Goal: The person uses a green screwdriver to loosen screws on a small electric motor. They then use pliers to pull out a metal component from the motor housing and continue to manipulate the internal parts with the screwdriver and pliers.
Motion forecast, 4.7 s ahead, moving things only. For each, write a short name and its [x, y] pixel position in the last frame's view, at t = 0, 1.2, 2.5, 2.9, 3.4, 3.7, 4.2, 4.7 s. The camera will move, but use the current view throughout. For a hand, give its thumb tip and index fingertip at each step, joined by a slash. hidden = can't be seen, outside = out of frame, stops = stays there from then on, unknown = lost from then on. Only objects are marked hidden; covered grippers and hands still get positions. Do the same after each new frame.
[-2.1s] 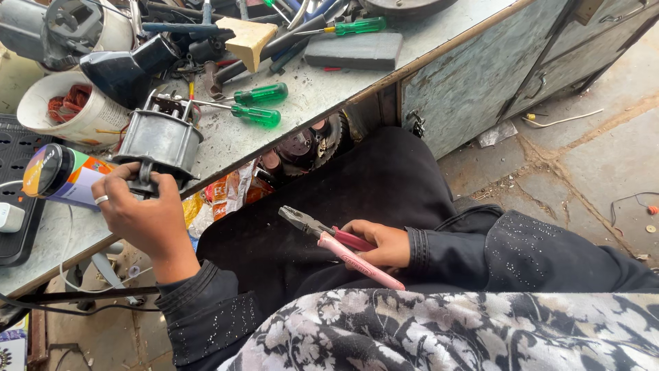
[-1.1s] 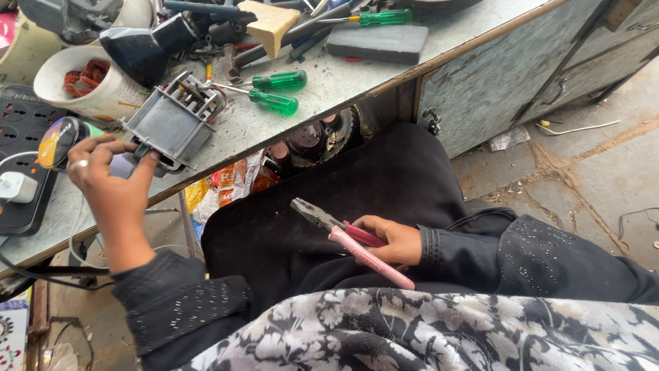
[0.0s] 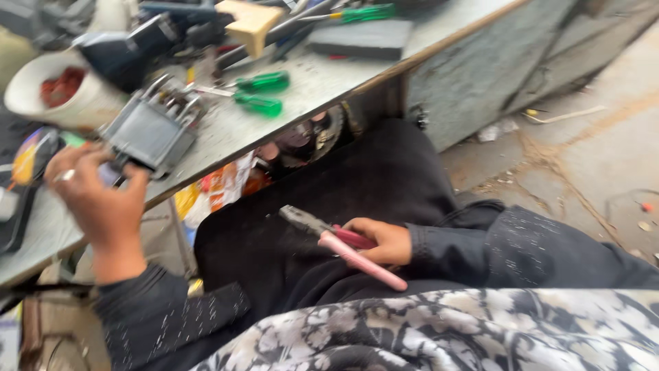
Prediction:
small silver electric motor: [150, 132] [167, 118] [201, 120] [204, 113] [157, 110] [146, 94] [106, 119] [122, 131]
pink-handled pliers: [332, 238] [346, 223] stops
left hand: [121, 175]/[112, 169] [170, 145]/[134, 140] [201, 112]/[168, 81] [202, 99]/[167, 80] [101, 101]/[130, 97] [86, 83]/[117, 85] [62, 133]/[81, 135] [28, 126]/[31, 128]
right hand: [354, 262]/[342, 239] [359, 246]/[349, 227] [361, 246]/[349, 227] [361, 247]/[347, 226] [360, 249]/[347, 228] [361, 249]/[347, 227] [361, 251]/[347, 231] [362, 251]/[350, 232]

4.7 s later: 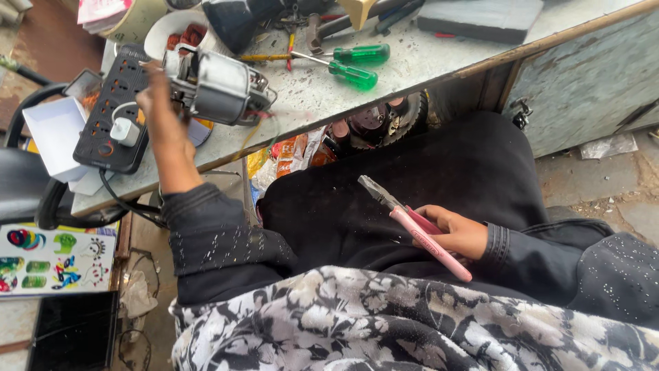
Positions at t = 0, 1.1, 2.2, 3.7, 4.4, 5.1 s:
small silver electric motor: [218, 89] [242, 109] [261, 82] [271, 95] [272, 92] [277, 90]
left hand: [152, 75]/[152, 77] [246, 115]/[204, 97] [252, 114]/[218, 102] [287, 133]/[241, 119] [295, 134]/[244, 122] [309, 132]/[255, 123]

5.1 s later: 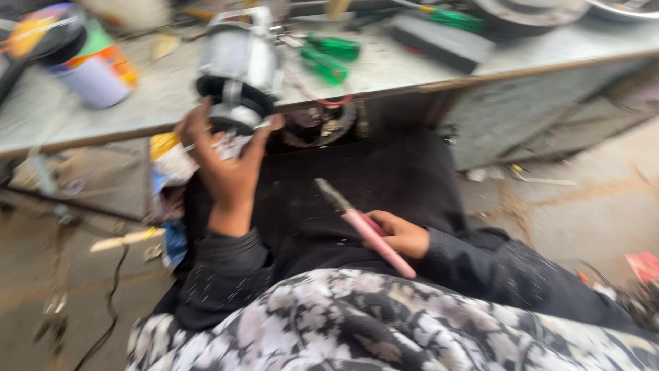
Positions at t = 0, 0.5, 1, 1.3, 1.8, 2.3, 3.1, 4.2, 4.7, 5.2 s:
small silver electric motor: [239, 70] [233, 73] [217, 69] [197, 66] [222, 63] [245, 55] [242, 47] [240, 52] [232, 67] [206, 68]
left hand: [269, 126]/[206, 103] [261, 134]/[197, 112] [238, 129]/[175, 110] [220, 119]/[134, 94] [254, 113]/[185, 52] [257, 73]/[226, 19] [265, 15]/[250, 11] [261, 12]/[247, 12] [232, 46]/[229, 24] [166, 59]/[173, 23]

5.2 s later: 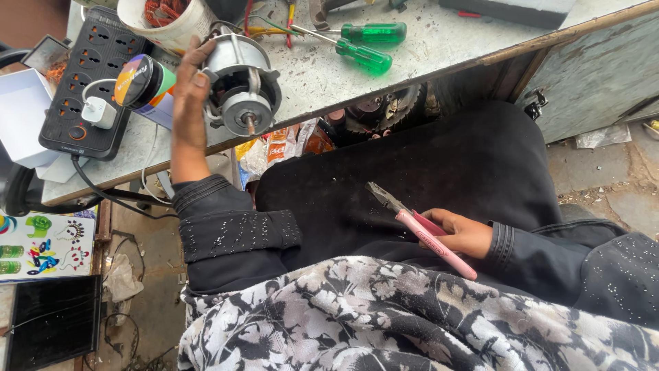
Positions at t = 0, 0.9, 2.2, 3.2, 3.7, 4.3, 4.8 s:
small silver electric motor: [240, 82] [223, 90] [238, 81] [231, 83] stops
pink-handled pliers: [413, 220] [411, 216] [304, 34] [304, 39] [304, 39] [304, 39] [300, 34]
left hand: [202, 84]/[210, 46] [192, 69]/[187, 42] [207, 40]/[215, 36] [200, 42]/[205, 35] [198, 39]/[201, 33] stops
right hand: [423, 242]/[414, 222] [424, 240]/[411, 219] [313, 18]/[314, 3] [263, 122]/[257, 117] [328, 94]/[317, 78] [362, 44]/[358, 29] [353, 47]/[354, 8]

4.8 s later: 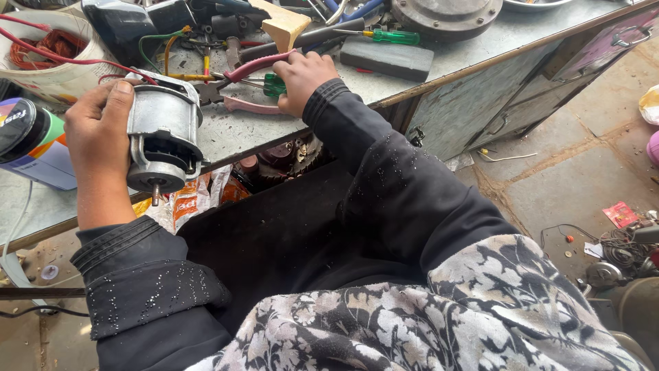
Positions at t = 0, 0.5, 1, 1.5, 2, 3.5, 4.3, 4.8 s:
small silver electric motor: [163, 129] [163, 132] [162, 133] [161, 132] [170, 132] [168, 145] [164, 139] [170, 135]
green screwdriver with yellow collar: [380, 35] [380, 35] [377, 35] [377, 33] [290, 123] hidden [237, 178] [240, 180]
left hand: [124, 87]/[130, 83] [124, 89]/[129, 84] [123, 91]/[129, 85] [122, 96]/[129, 87] [130, 92]/[138, 91] [174, 111]/[122, 84] [158, 96]/[140, 82] [163, 98]/[147, 81]
right hand: [285, 101]/[282, 70] [295, 87]/[303, 71] [380, 36]/[380, 26] [383, 35]/[378, 25] [320, 134]/[299, 120] [226, 178]/[213, 173] [242, 187]/[212, 174] [248, 194]/[215, 175]

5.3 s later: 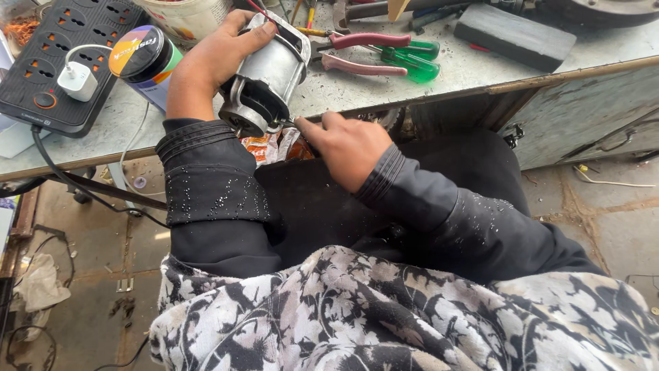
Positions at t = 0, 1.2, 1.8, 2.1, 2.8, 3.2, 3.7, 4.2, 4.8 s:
green screwdriver with yellow collar: [312, 129] [311, 144] [305, 154] [309, 139] [304, 152] [310, 141] [338, 146] [406, 68] outside
left hand: [270, 30]/[262, 20] [271, 29]/[265, 15] [277, 29]/[269, 22] [261, 20]/[259, 10] [258, 21]/[249, 9] [262, 17]/[247, 8] [255, 15]/[237, 8] [249, 15]/[235, 6] [244, 7]/outside
right hand: [327, 144]/[300, 117] [320, 157]/[303, 128] [303, 166]/[296, 137] [318, 155]/[301, 125] [301, 164]/[296, 137] [312, 154]/[299, 123] [339, 153]/[328, 131] [419, 94]/[407, 58] [402, 39]/[395, 21]

